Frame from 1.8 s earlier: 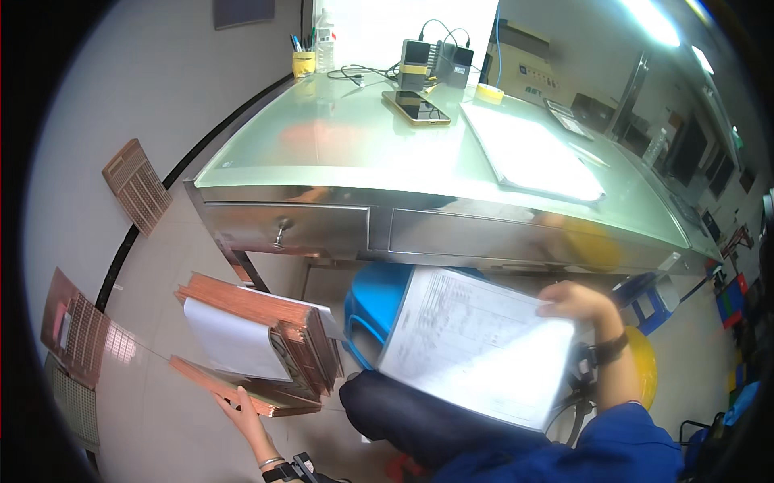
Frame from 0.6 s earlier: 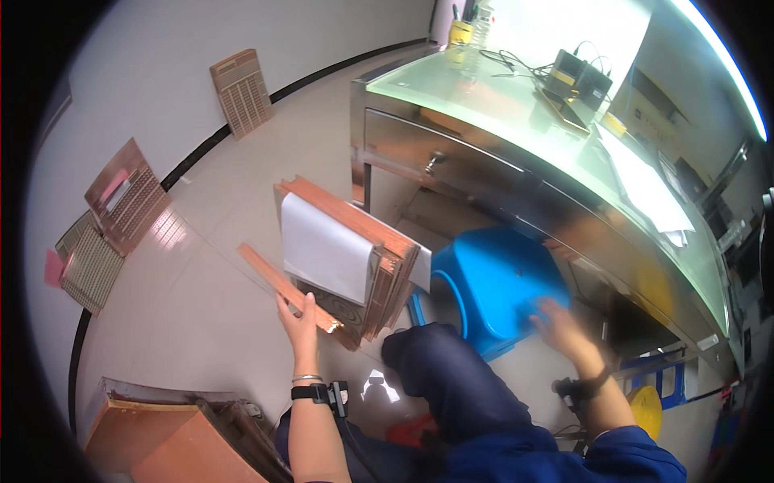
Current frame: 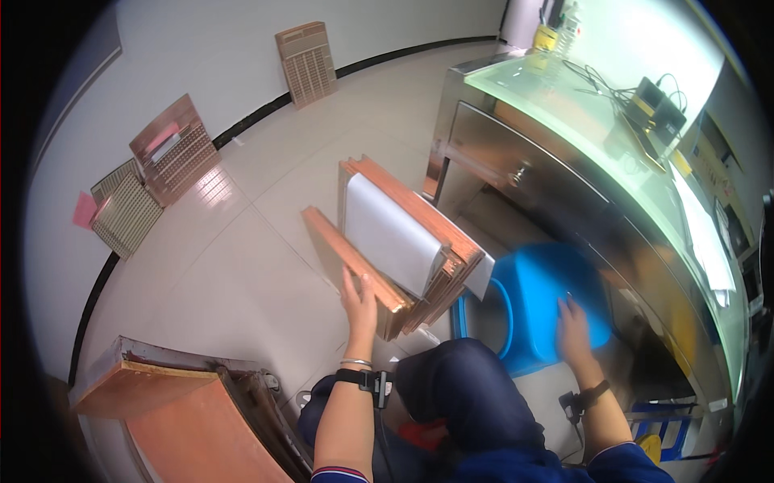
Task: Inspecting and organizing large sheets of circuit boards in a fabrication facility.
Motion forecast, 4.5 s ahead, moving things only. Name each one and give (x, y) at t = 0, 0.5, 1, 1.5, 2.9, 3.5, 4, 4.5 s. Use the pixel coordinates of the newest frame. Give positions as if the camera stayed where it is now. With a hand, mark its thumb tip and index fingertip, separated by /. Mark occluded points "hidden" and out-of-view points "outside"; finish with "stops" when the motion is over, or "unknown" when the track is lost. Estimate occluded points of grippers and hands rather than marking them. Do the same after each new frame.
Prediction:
blue plastic stool: (532, 308) (537, 312) (520, 303) (520, 317) (501, 372) (500, 380) (474, 405) (343, 415)
bundle of yellow-green circuit boards: (348, 268) (368, 260) (372, 277) stops
bundle of yellow-green circuit boards: (358, 257) (382, 236) hidden hidden hidden hidden hidden hidden
left hand: (369, 276)/(347, 266) (403, 310)/(394, 298) outside outside/(457, 481) outside outside outside outside
right hand: (560, 321)/(562, 299) (560, 315)/(561, 293) (565, 287)/(562, 268) (573, 284)/(570, 266) (553, 309)/(566, 276) (578, 330)/(558, 327) (558, 364)/(532, 366) (497, 410)/(489, 388)

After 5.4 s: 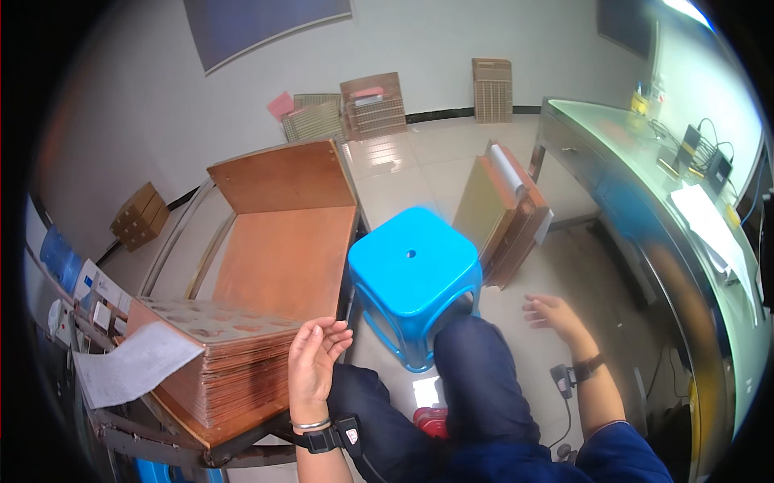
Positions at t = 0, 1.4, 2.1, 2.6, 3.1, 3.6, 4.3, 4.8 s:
bundle of yellow-green circuit boards: (483, 211) (472, 206) (475, 212) (470, 211) (444, 170) (418, 258) stops
bundle of yellow-green circuit boards: hidden hidden hidden hidden hidden (464, 176) (478, 185) (479, 196)
left hand: (315, 327)/(329, 320) (439, 236)/(448, 239) (447, 235)/(457, 237) (418, 215)/(429, 217) (383, 225)/(397, 227) (373, 284)/(381, 284) (374, 280)/(380, 285) (357, 278)/(350, 277)
right hand: (536, 303)/(526, 299) (498, 216)/(499, 201) (490, 210)/(504, 196) (480, 201)/(487, 203) (466, 161)/(464, 151) (470, 297)/(447, 285) (502, 210)/(501, 201) (504, 211)/(509, 207)

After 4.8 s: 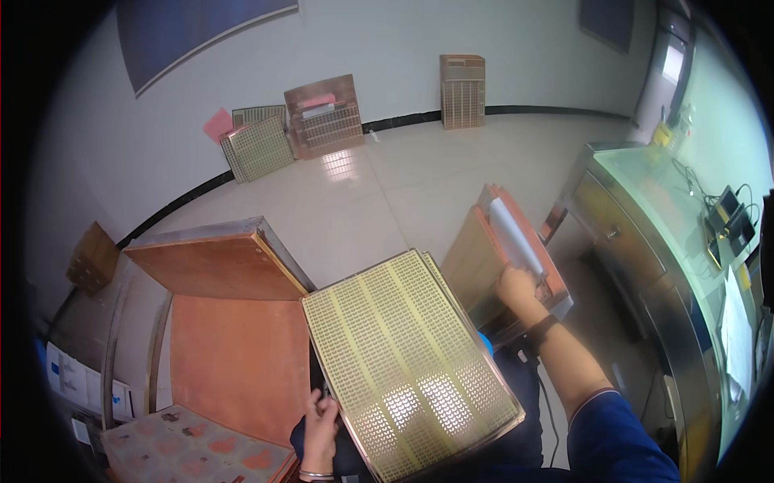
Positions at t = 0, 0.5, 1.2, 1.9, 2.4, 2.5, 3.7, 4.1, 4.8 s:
bundle of yellow-green circuit boards: (475, 268) (467, 265) (455, 264) (486, 260) (542, 339) (547, 341) (414, 437) (387, 444) outside
single yellow-green circuit board: hidden hidden hidden hidden hidden hidden (411, 406) (400, 391) (393, 388)
left hand: (332, 402)/(322, 393) (320, 381)/(322, 372) (322, 380)/(316, 367) (388, 334)/(393, 320) (469, 288)/(481, 306) (471, 292)/(481, 307) (321, 423)/(333, 418) (316, 435)/(324, 433) (337, 445)/(337, 425)
right hand: (504, 280)/(510, 272) (484, 276)/(498, 268) (473, 269)/(484, 269) (528, 263)/(537, 257) (564, 379)/(566, 360) (567, 381)/(568, 361) (467, 475)/(441, 465) (494, 411)/(485, 390) (481, 411)/(476, 385)

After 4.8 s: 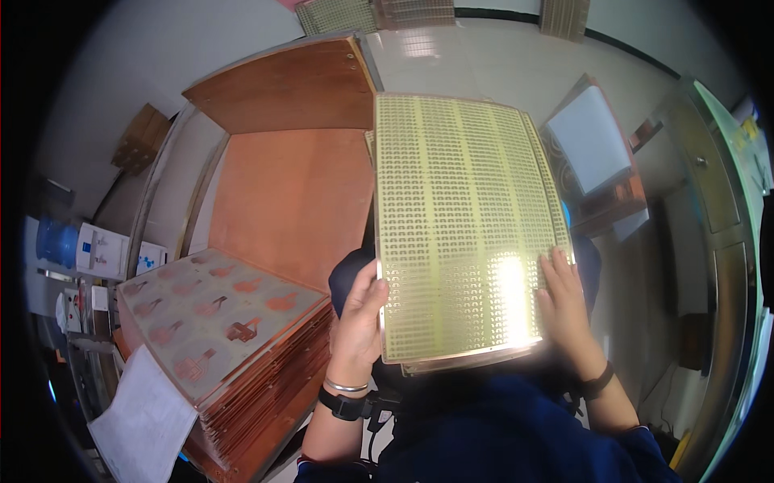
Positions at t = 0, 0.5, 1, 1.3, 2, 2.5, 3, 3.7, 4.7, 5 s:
single yellow-green circuit board: (466, 229) (497, 202) (520, 127) (503, 167) (506, 208) (507, 254) (474, 202) (514, 157) (509, 176) (507, 151)
left hand: (386, 281)/(392, 259) (391, 266)/(399, 240) (384, 248)/(406, 218) (344, 257)/(349, 232) (304, 257)/(312, 246) (275, 237)/(280, 213) (322, 228)/(340, 197) (428, 237)/(424, 201) (381, 259)/(381, 233) (373, 248)/(376, 220)
right hand: (543, 291)/(547, 258) (593, 265)/(581, 242) (572, 258)/(559, 229) (666, 236)/(653, 216) (653, 260)/(641, 245) (658, 231)/(655, 215) (626, 233)/(609, 217) (654, 228)/(633, 209) (671, 265)/(660, 236) unknown

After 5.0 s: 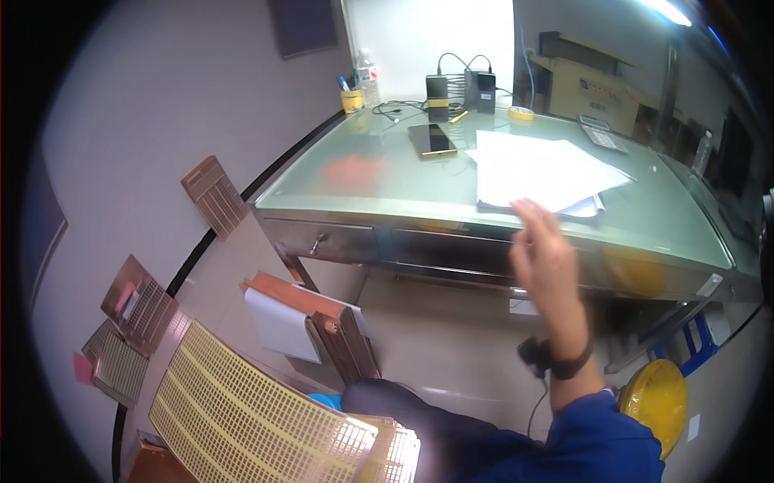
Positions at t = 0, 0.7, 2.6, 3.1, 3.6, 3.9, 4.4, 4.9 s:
white printed paper sheet: (547, 171) (388, 258) hidden (488, 193) stops
single yellow-green circuit board: (254, 417) (283, 431) (272, 447) (283, 444) (285, 443) (267, 437) (250, 442) (211, 445)
right hand: (522, 242)/(514, 208) (465, 319)/(447, 317) unknown

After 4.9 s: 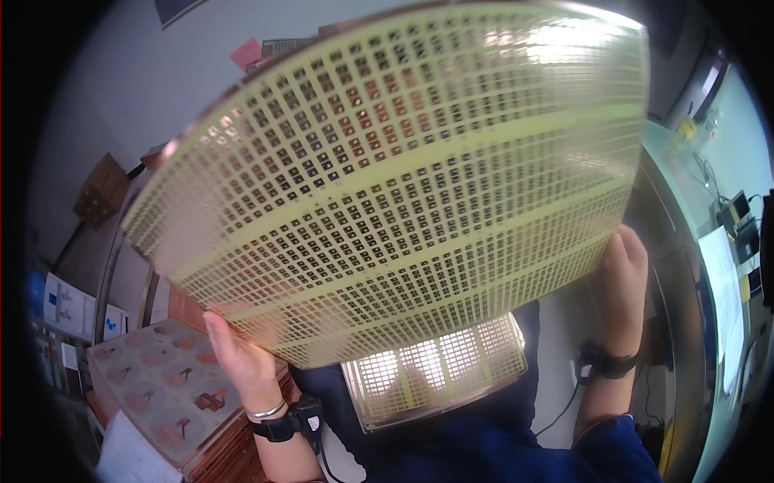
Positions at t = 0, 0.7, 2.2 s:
single yellow-green circuit board: (405, 187) (425, 179) (406, 269)
left hand: (205, 316)/(219, 285) (183, 306)/(193, 274) (242, 324)/(249, 312)

